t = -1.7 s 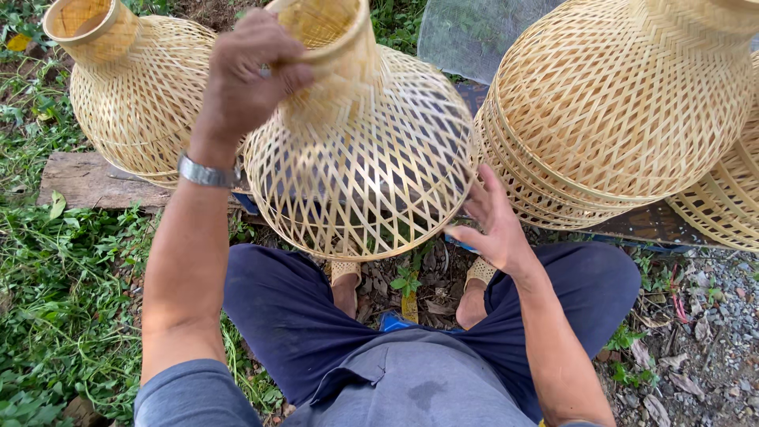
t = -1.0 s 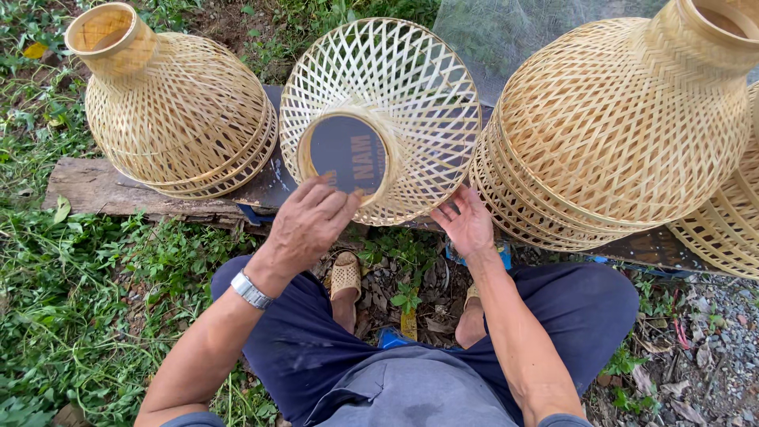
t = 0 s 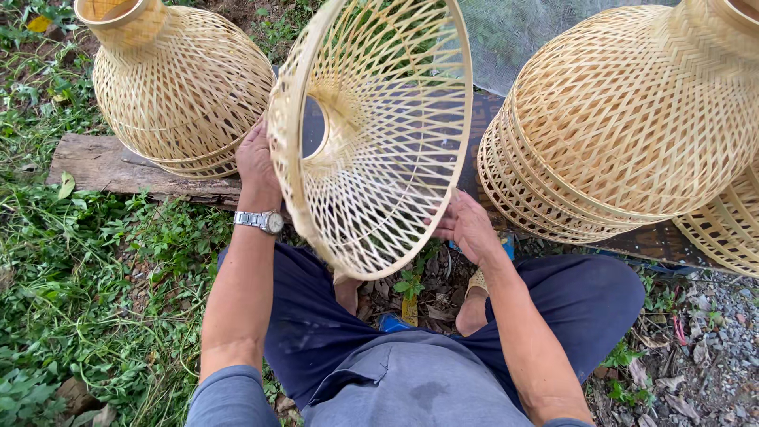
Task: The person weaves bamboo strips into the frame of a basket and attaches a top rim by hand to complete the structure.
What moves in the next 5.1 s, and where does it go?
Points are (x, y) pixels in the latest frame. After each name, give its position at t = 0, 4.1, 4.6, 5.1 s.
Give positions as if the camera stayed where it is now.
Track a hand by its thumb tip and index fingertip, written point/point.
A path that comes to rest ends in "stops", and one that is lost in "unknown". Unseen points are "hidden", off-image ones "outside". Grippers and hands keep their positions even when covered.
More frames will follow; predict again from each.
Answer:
woven bamboo basket with narrow neck: (370, 133) (178, 81) stops
woven bamboo basket with narrow neck: (640, 107) (640, 107) (581, 88) (429, 41)
left hand: (267, 124)/(271, 117) (398, 190)/(394, 171) (401, 192)/(400, 174) (301, 126)/(312, 124)

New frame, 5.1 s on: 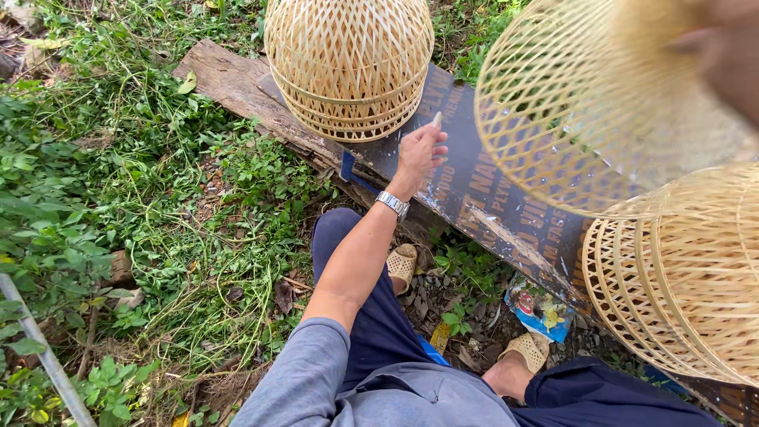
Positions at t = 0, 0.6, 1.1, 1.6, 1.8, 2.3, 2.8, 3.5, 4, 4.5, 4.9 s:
woven bamboo basket with narrow neck: (611, 101) (518, 160) (524, 157) (528, 159) (530, 160) (524, 163) (521, 164) (513, 160) (516, 162) (523, 173) (514, 175)
left hand: (438, 125)/(444, 126) (446, 160)/(442, 151) (451, 139)/(442, 123) unknown
right hand: (628, 87)/(654, 75) (531, 142)/(552, 135) (578, 243)/(589, 245) (527, 291)/(536, 282) (529, 292)/(538, 284) (525, 272)/(534, 262) (511, 256)/(523, 231) (524, 268)/(533, 259) (517, 273)/(526, 265) (547, 243)/(543, 244) (569, 142)/(562, 170)

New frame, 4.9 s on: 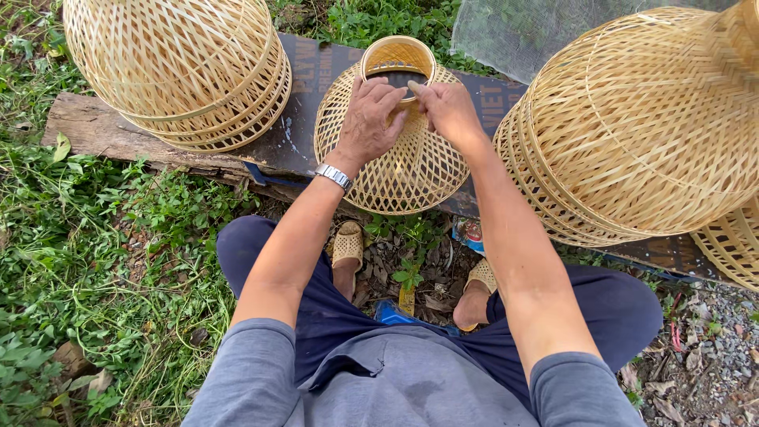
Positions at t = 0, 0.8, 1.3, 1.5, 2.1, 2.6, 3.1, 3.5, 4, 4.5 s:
woven bamboo basket with narrow neck: (397, 130) (404, 124) (402, 123) (400, 121) (398, 127) (402, 124) (399, 125) (404, 135) (403, 133) (407, 105)
left hand: (405, 114)/(404, 91) (438, 78)/(425, 86) (426, 54)/(418, 55) (439, 84)/(417, 84) (427, 88)/(413, 89) (412, 95)/(397, 89) (460, 81)/(445, 69) (470, 89)/(454, 80) (457, 85)/(441, 79) (400, 62)/(396, 43)
right hand: (417, 83)/(425, 111) (479, 203)/(473, 216) (454, 197)/(453, 192) (454, 172)/(448, 176) (459, 176)/(455, 182) (460, 189)/(465, 186) (436, 198)/(463, 171) (465, 177)/(474, 171) (469, 200)/(477, 202) (465, 253)/(472, 242)

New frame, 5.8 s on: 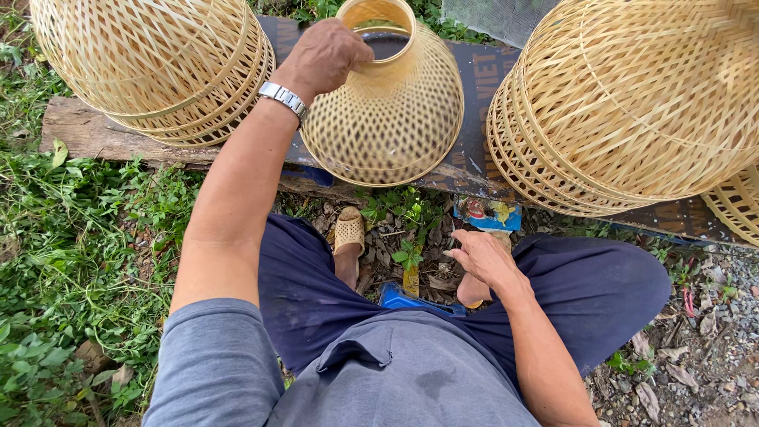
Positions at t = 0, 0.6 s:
left hand: (349, 50)/(359, 59) (405, 87)/(389, 59)

